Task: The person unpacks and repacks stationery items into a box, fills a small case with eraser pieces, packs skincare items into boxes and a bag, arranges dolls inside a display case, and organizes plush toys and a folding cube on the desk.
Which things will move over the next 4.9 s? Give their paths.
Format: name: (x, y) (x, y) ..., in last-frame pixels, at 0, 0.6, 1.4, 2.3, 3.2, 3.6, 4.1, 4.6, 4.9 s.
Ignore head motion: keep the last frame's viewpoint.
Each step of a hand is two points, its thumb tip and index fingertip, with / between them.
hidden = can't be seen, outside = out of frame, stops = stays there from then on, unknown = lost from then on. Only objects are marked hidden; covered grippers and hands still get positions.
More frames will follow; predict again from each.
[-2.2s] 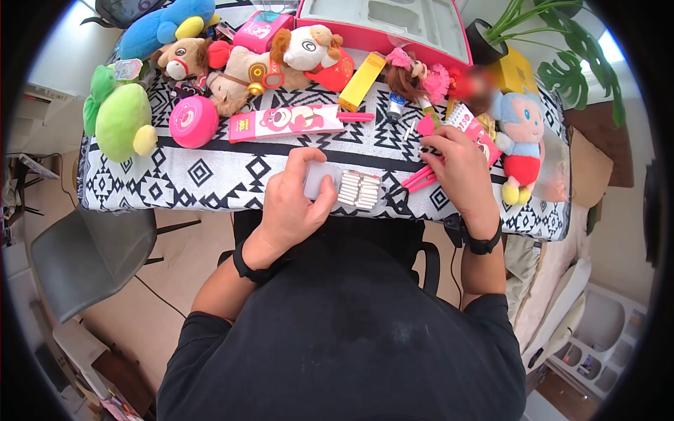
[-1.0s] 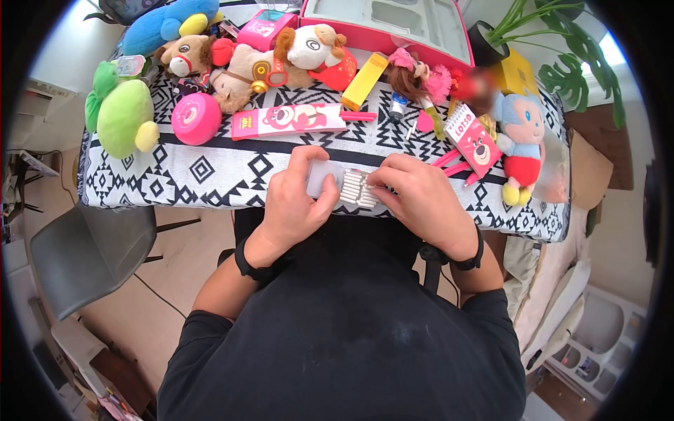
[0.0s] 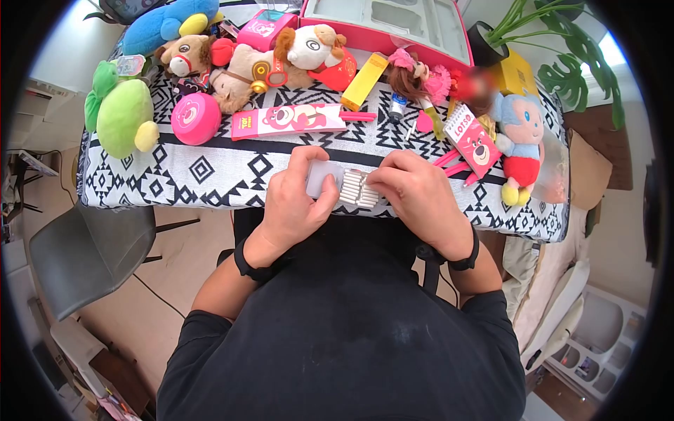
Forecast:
small white eraser piece: (409, 133) (408, 137) (353, 196) hidden hidden hidden hidden hidden hidden
small white eraser piece: (414, 123) (414, 123) (414, 123) (414, 123) (416, 127) (364, 185) hidden hidden hidden
left hand: (330, 176)/(322, 155) (330, 176)/(323, 156) (330, 176)/(322, 155) (331, 175)/(323, 155) (330, 177)/(322, 156) (330, 176)/(323, 154) (329, 176)/(320, 151) (352, 189)/(347, 149) (368, 209)/(372, 167)
right hand: (378, 186)/(377, 179) (413, 142)/(413, 131) (361, 202)/(358, 193) (364, 207)/(359, 199) (418, 134)/(425, 133) (372, 189)/(377, 186) (390, 183)/(396, 176) (391, 206)/(399, 188) (399, 206)/(406, 193)

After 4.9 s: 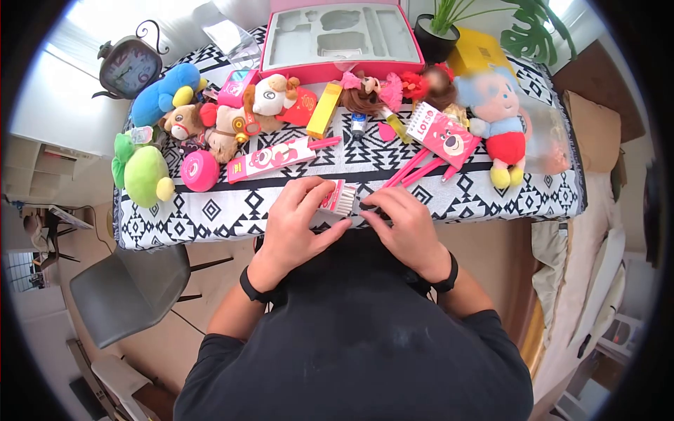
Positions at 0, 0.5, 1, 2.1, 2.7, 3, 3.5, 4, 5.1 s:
small clear eraser case with pink label: (339, 198) (336, 197) (336, 197) (339, 194) (337, 200) (344, 203) (341, 206) (341, 198) (339, 173)
black elastic band: (366, 204) (366, 204) (366, 204) (366, 204) (366, 204) (363, 201) (358, 202) hidden (338, 168)
small blue and white tube: (358, 125) (358, 125) (386, 119) stops
left hand: (341, 220)/(331, 183) (324, 215)/(302, 166) (319, 199)/(298, 161) (342, 178)/(325, 163) (326, 205)/(327, 170) (330, 212)/(343, 176) (332, 216)/(340, 182) (344, 199)/(340, 182) (327, 162)/(330, 147)
right hand: (370, 212)/(371, 199) (373, 155)/(353, 141) (406, 154)/(397, 140) (389, 200)/(387, 189) (373, 218)/(374, 196) (366, 216)/(368, 196) (354, 213)/(363, 200) (351, 183)/(350, 169) (357, 192)/(351, 140)

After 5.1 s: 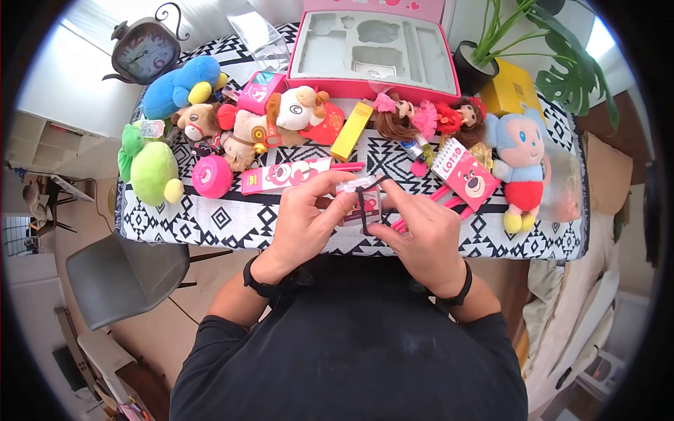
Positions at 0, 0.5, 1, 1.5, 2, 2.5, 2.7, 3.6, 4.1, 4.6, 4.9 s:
small clear eraser case with pink label: (360, 204) (360, 209) (361, 209) (361, 215) (351, 226) (354, 225) (371, 214) (326, 13) (327, 19) (327, 20) (327, 28)
black elastic band: (362, 205) (362, 212) (356, 210) (360, 215) (351, 224) (353, 223) (370, 214) (325, 12) (323, 16) stops
left hand: (351, 196)/(356, 180) (354, 204)/(358, 186) (353, 197)/(357, 184) (358, 221)/(369, 181) (360, 231)/(356, 198) (361, 239)/(355, 194) (361, 248)/(365, 188) (324, 31)/(326, 3) (313, 32)/(321, 13) (313, 31)/(327, 13) (309, 33)/(324, 27)
right hand: (377, 230)/(382, 181) (369, 233)/(375, 183) (359, 238)/(369, 178) (361, 248)/(373, 180) (355, 256)/(364, 195) (356, 254)/(369, 194) (367, 245)/(386, 183) (357, 56)/(361, 28) (352, 37)/(335, 25) (351, 40)/(336, 29) (355, 42)/(337, 30)

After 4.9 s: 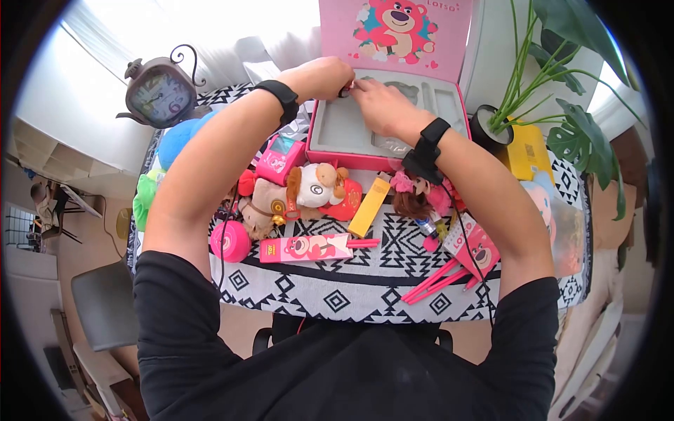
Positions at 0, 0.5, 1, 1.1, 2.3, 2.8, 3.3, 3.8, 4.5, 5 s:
long pink Lotso pencil box: (305, 247) (305, 247) (305, 247) (323, 247) (342, 282) (346, 281) (351, 279) (353, 284) (368, 279) (366, 279)
bunch of pink pencils: (435, 282) (435, 282) (435, 282) (435, 282) (422, 290) (479, 274) (472, 266) (466, 272) (466, 266) (464, 274)
left hand: (328, 94)/(343, 88) (323, 125)/(348, 110) (295, 269)/(303, 242) (297, 265)/(307, 239) (347, 286)/(347, 275) (351, 285)/(351, 274) (354, 287)/(352, 278) (355, 291)/(353, 278) (352, 294)/(357, 268) (360, 293)/(357, 268)
right hand: (374, 107)/(356, 91) (383, 154)/(367, 126) (450, 302)/(433, 283) (450, 301)/(433, 280) (435, 289)/(428, 277) (465, 268)/(464, 259) (476, 259)/(474, 247) (454, 266)/(451, 255) (470, 256)/(463, 246) (473, 263)/(467, 251)

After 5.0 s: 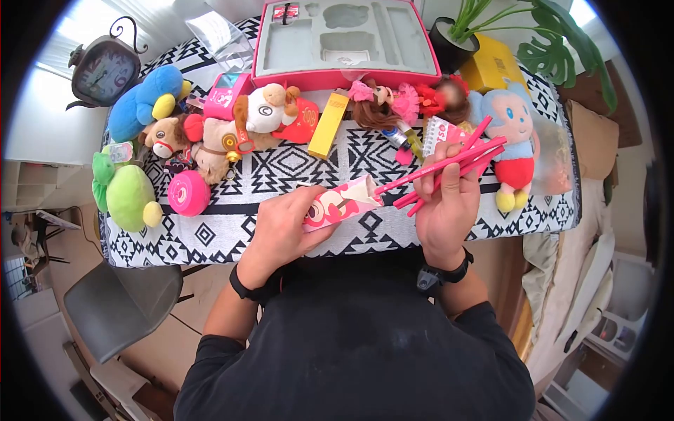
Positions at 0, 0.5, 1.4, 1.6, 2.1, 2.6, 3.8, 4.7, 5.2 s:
long pink Lotso pencil box: (337, 204) (325, 199) (318, 202) (328, 204) stops
bunch of pink pencils: (448, 168) (422, 182) (436, 184) (450, 184) (457, 197) (412, 190) (446, 202) (447, 200) (438, 208)
left hand: (333, 221)/(325, 192) (322, 211)/(310, 185) (318, 209)/(297, 195) (322, 211)/(304, 195) stops
right hand: (456, 162)/(446, 150) (411, 182)/(399, 172) (444, 179)/(421, 176) (468, 178)/(443, 173) (483, 200)/(455, 181) (413, 200)/(389, 171) (483, 208)/(445, 185) (507, 210)/(450, 190) (497, 225)/(442, 200)

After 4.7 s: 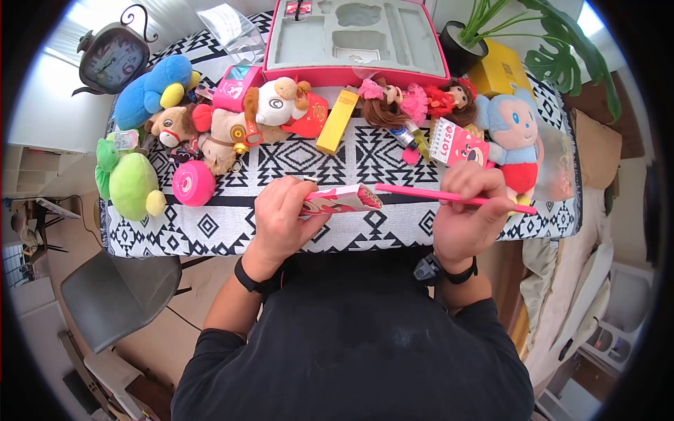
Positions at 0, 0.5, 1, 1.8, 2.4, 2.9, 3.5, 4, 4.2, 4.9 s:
long pink Lotso pencil box: (337, 200) (338, 201) (340, 201) (334, 197) (379, 164) (432, 35) (421, 20) (418, 38) (418, 40) (423, 38)
bunch of pink pencils: (455, 198) (447, 205) (410, 188) hidden hidden hidden hidden hidden hidden hidden
left hand: (328, 204)/(315, 188) (329, 204)/(316, 188) (328, 206)/(318, 188) (327, 202)/(317, 183) (307, 149)/(307, 133) outside outside (409, 17)/(402, 7) (408, 20)/(401, 12) (363, 127)/(374, 109)
right hand: (513, 210)/(458, 188) (504, 223)/(450, 198) (373, 228)/(380, 161) (362, 203)/(363, 173) (442, 183)/(458, 165) (467, 81)/(472, 71) (444, 81)/(446, 58) (442, 75)/(433, 60) (442, 74)/(435, 62) (470, 167)/(480, 127)

